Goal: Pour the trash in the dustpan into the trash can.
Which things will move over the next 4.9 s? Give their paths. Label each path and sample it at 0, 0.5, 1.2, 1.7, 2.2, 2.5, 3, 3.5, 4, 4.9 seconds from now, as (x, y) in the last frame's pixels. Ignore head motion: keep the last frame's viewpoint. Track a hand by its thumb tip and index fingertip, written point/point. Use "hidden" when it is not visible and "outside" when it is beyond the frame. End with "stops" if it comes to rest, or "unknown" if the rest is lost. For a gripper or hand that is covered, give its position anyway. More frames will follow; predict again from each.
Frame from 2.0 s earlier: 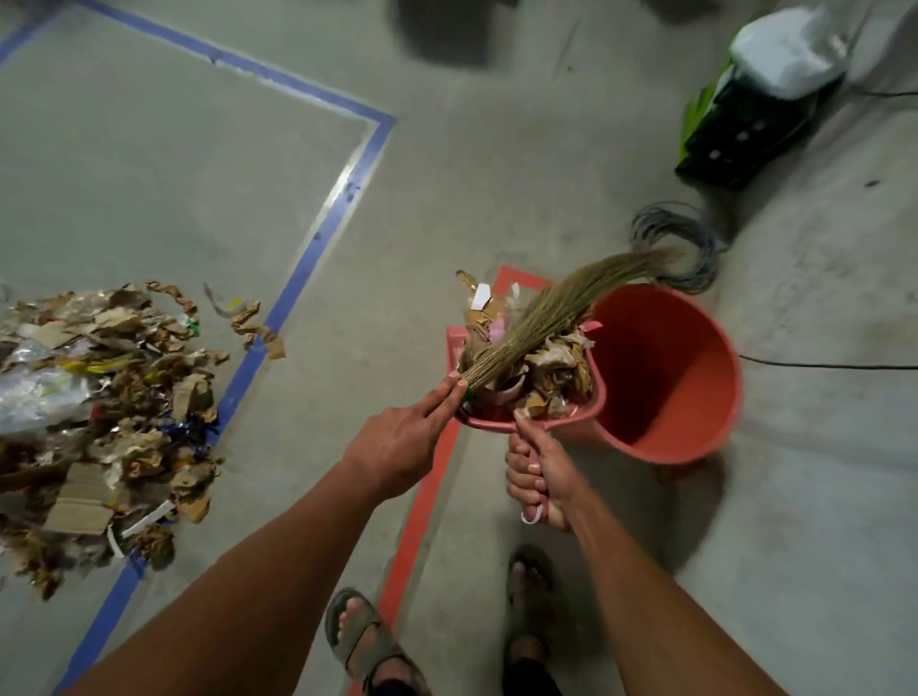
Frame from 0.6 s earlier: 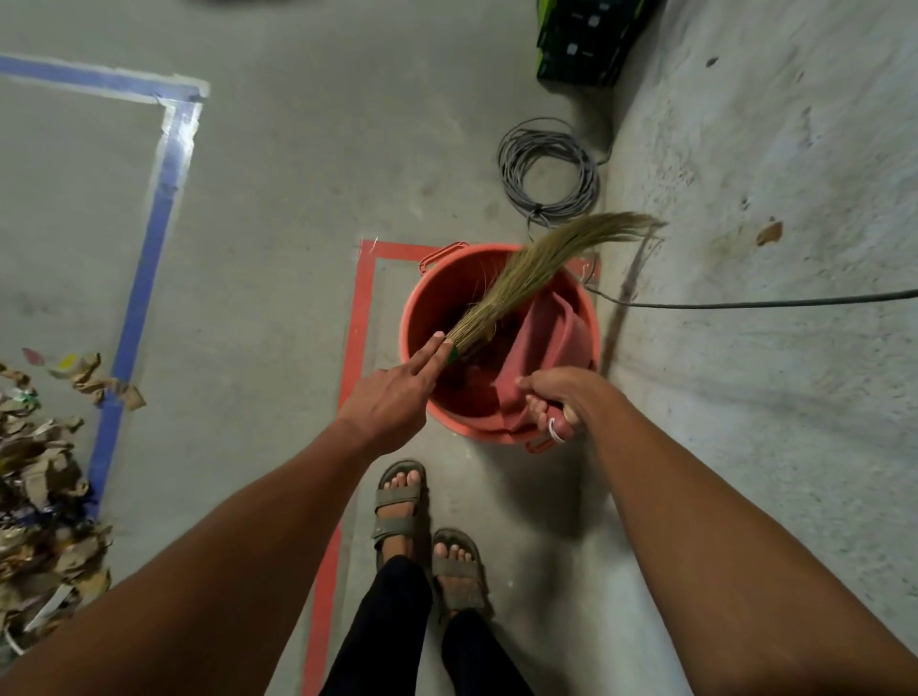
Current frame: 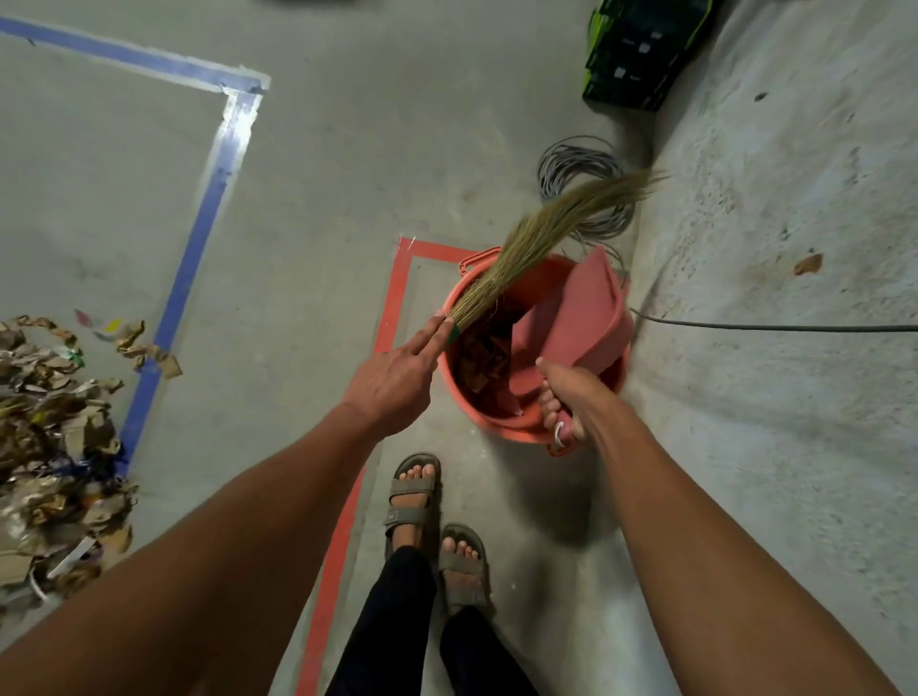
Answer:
grass broom with green handle: (502, 273) (277, 269) outside (75, 332) (20, 377) (11, 380) outside outside outside outside
pink plastic dustpan: (571, 324) (378, 301) (63, 322) (104, 289) (109, 315) (82, 318) (38, 381) (95, 444) (60, 444) (34, 433)
pile of cardboard, paper and plastic scraps: (57, 459) (57, 459) (57, 459) (57, 459) outside outside outside outside outside outside
left hand: (430, 362)/(452, 315) (278, 397)/(259, 346) (35, 469)/outside (139, 396)/(116, 379) (101, 428)/(65, 421) (96, 430)/(61, 425) outside outside outside (27, 505)/outside
right hand: (536, 366)/(546, 384) (369, 345)/(384, 373) (83, 355)/(102, 374) (127, 314)/(143, 321) (133, 340)/(145, 341) (111, 340)/(125, 338) (69, 396)/(82, 390) (121, 454)/(126, 451) (75, 450)/(87, 450) (44, 446)/(58, 447)

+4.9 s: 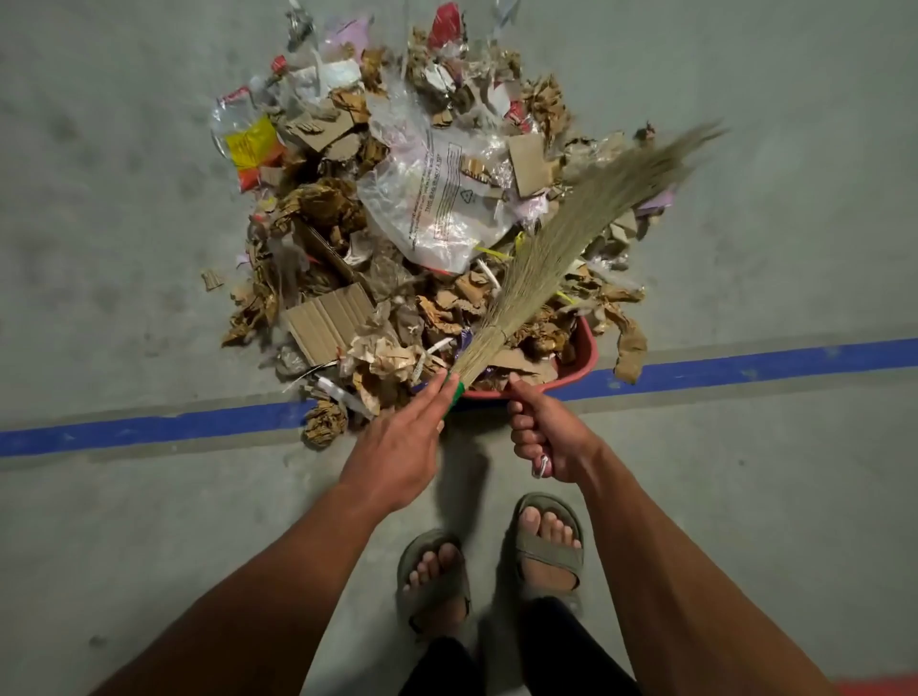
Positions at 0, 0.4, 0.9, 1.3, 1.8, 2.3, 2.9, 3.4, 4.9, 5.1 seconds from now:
grass broom with green handle: (516, 301) (544, 316) (585, 317) (572, 325) (582, 313) (648, 311) hidden hidden hidden hidden
pink plastic dustpan: (528, 359) (554, 378) (601, 404) (578, 409) (591, 404) (641, 418) hidden hidden hidden hidden
left hand: (438, 425)/(454, 370) (443, 451)/(471, 387) (441, 495)/(481, 413) (436, 511)/(468, 425) (430, 500)/(466, 410) (443, 522)/(491, 417) unknown
right hand: (512, 377)/(523, 408) (529, 394)/(543, 435) (560, 421)/(576, 482) (537, 435)/(554, 493) (543, 427)/(558, 493) (591, 458)/(608, 549) unknown

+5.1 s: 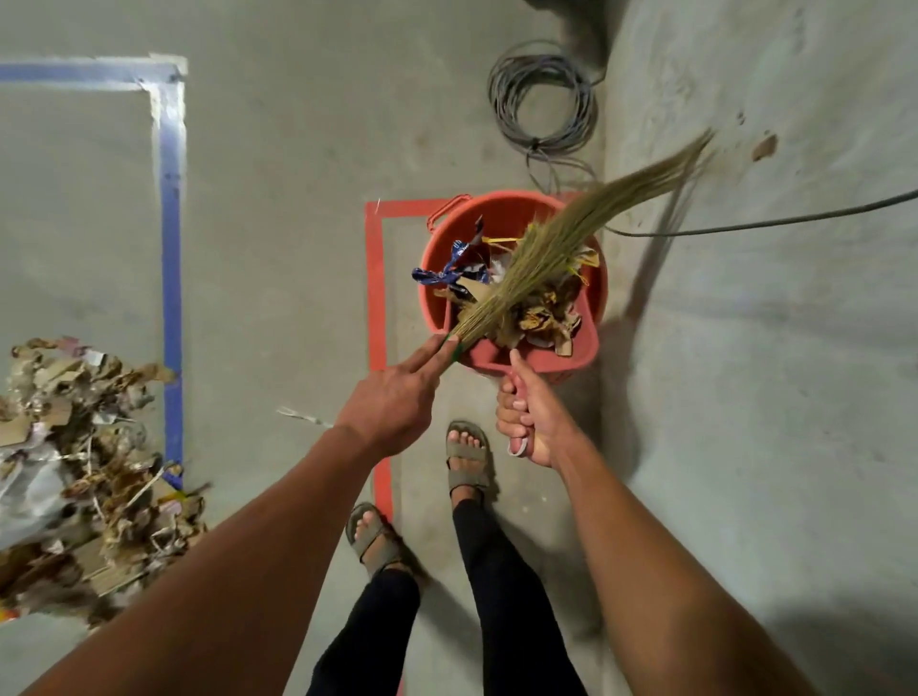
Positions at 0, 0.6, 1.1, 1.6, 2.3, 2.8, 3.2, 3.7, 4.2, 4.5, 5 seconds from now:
grass broom with green handle: (519, 281) (513, 271) (484, 280) (363, 285) (227, 498) (165, 467) (100, 492) (96, 436) (91, 418) (48, 411) outside
pink plastic dustpan: (528, 327) (536, 318) (552, 295) (470, 253) (310, 420) (250, 441) (218, 457) (137, 430) (111, 382) (104, 382) (102, 420)
pile of cardboard, paper and plastic scraps: (79, 481) (79, 481) (79, 481) (79, 481) (79, 481) (79, 481) outside outside outside outside outside
left hand: (438, 376)/(459, 332) (448, 368)/(465, 326) (433, 389)/(438, 342) (353, 411)/(339, 364) (234, 564)/(235, 554) (200, 550)/(180, 516) (157, 547)/(133, 529) (140, 499)/(124, 480) (149, 460)/(128, 448) (118, 464)/(96, 454) (73, 473)/(46, 467)
right hand: (508, 356)/(510, 391) (513, 334)/(516, 348) (528, 355)/(535, 374) (448, 323)/(454, 356) (308, 465)/(314, 486) (255, 486)/(264, 506) (227, 498)/(239, 517) (150, 466)/(162, 486) (131, 409)/(145, 427) (121, 411)/(134, 426) (124, 443)/(140, 450)

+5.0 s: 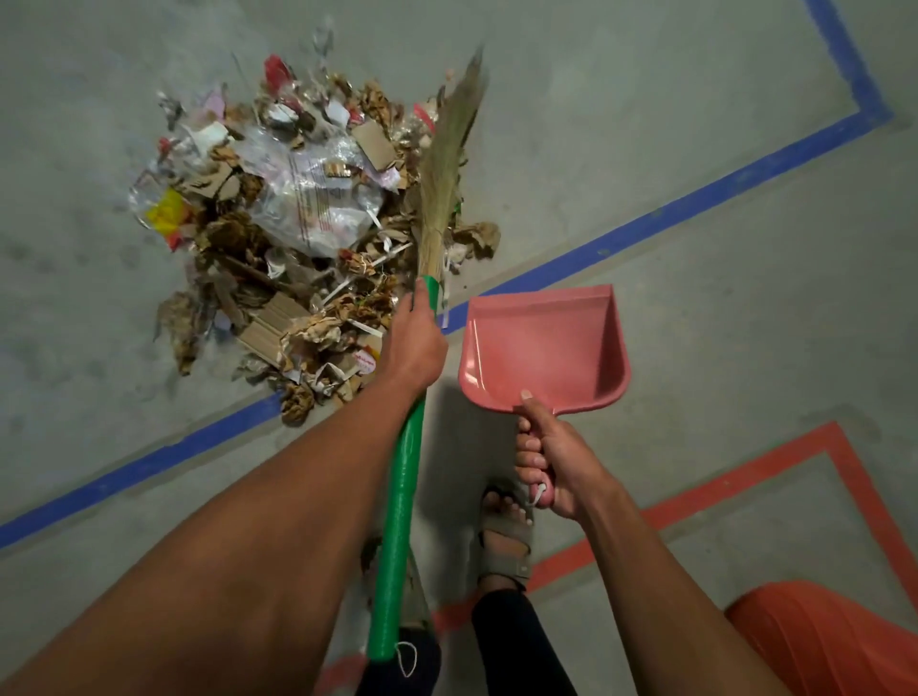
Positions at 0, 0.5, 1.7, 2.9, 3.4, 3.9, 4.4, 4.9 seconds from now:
grass broom with green handle: (436, 204) (339, 262) (298, 271) (337, 302) (294, 272) (300, 277) (273, 169) hidden
pink plastic dustpan: (544, 350) (404, 442) (347, 358) (352, 357) (322, 340) (327, 347) (310, 309) hidden
pile of cardboard, paper and plastic scraps: (308, 230) (269, 258) (290, 234) (320, 231) stops
left hand: (428, 318)/(416, 276) (316, 368)/(307, 322) (281, 365)/(271, 325) (289, 417)/(291, 369) (236, 412)/(242, 351) (230, 420)/(243, 354) (126, 411)/(169, 290) unknown
right hand: (521, 392)/(529, 427) (400, 479)/(412, 509) (341, 377)/(344, 402) (341, 381)/(339, 409) (309, 368)/(310, 412) (314, 376)/(311, 422) (284, 345)/(287, 426) unknown

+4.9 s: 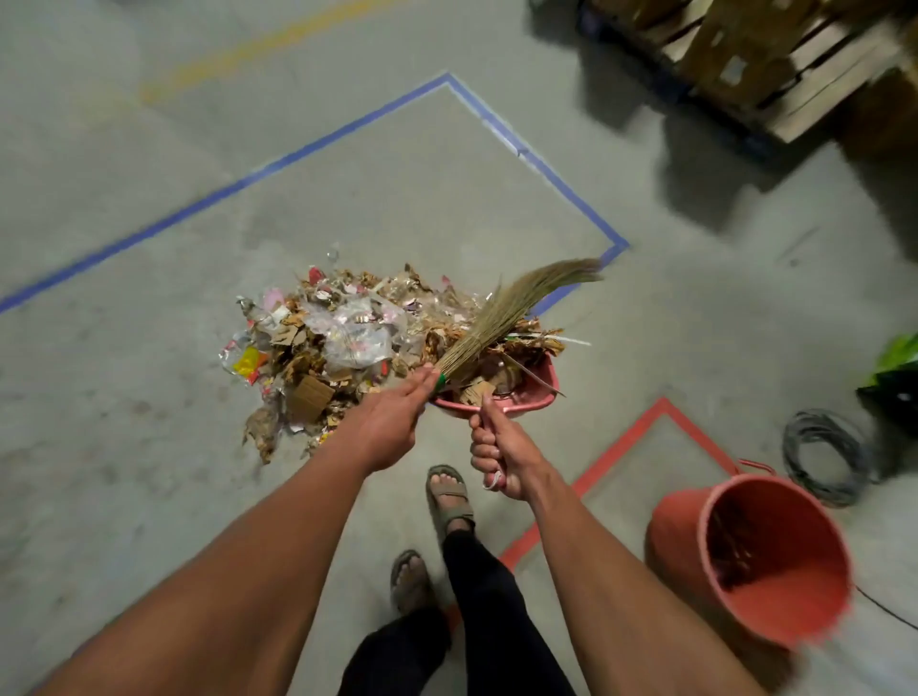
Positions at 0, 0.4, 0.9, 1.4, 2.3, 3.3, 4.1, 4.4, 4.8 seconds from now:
grass broom with green handle: (491, 326) (704, 423) outside (917, 624) (879, 589) (852, 539) (843, 524) (813, 497) (786, 484)
pink plastic dustpan: (498, 380) (682, 488) outside (882, 655) (847, 627) (870, 597) (807, 575) (780, 570) (789, 566)
left hand: (405, 415)/(438, 362) (578, 491)/(620, 449) (812, 598)/(870, 579) (808, 613)/(845, 606) (776, 595)/(817, 585) (766, 572)/(791, 547) (757, 561)/(782, 536) (747, 538)/(765, 512) (735, 538)/(741, 507)
right hand: (482, 395)/(477, 426) (653, 499)/(630, 537) (885, 641)/(850, 665) (857, 657)/(832, 671) (804, 621)/(812, 635) (822, 606)/(805, 619) (779, 587)/(792, 611) (758, 601)/(746, 600) (779, 614)/(775, 612)

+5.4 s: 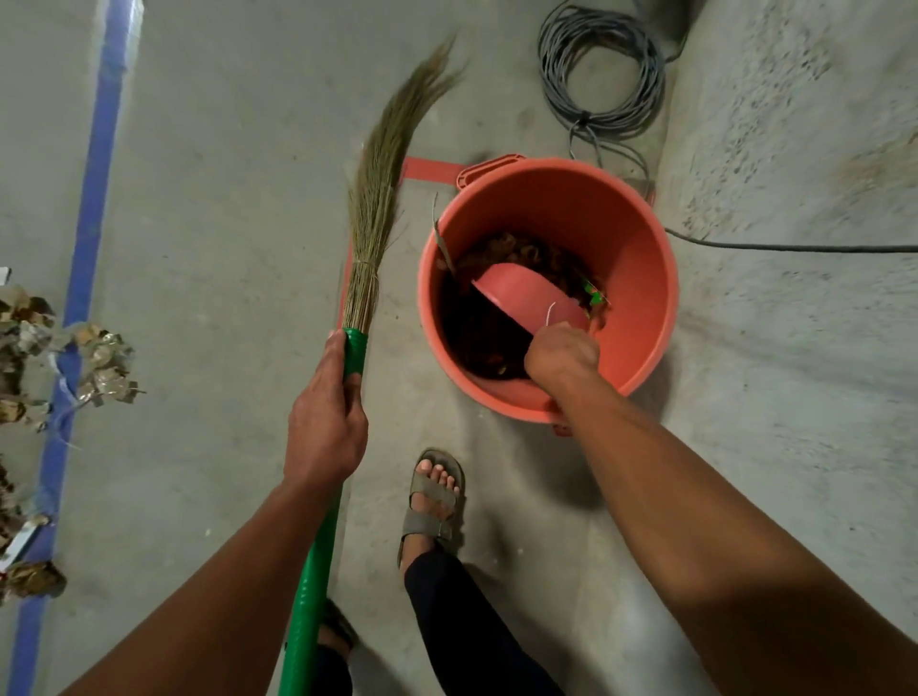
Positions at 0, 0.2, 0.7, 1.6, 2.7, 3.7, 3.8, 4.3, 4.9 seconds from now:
grass broom with green handle: (367, 247) (357, 242) (375, 257) (243, 336) (40, 399) outside outside outside outside
pink plastic dustpan: (531, 299) (542, 299) (528, 317) (455, 284) outside outside outside outside outside
pile of cardboard, paper and plastic scraps: (20, 431) (20, 431) (20, 431) (20, 431) (20, 431) outside outside outside outside
left hand: (354, 377)/(336, 329) (344, 374)/(324, 325) (361, 377)/(345, 332) (225, 467)/(218, 412) (68, 465)/(63, 436) (3, 521)/outside outside (40, 545)/outside (50, 544)/outside
right hand: (553, 357)/(556, 352) (582, 351)/(582, 349) (561, 358)/(558, 353) (419, 380)/(429, 435) outside outside outside outside outside

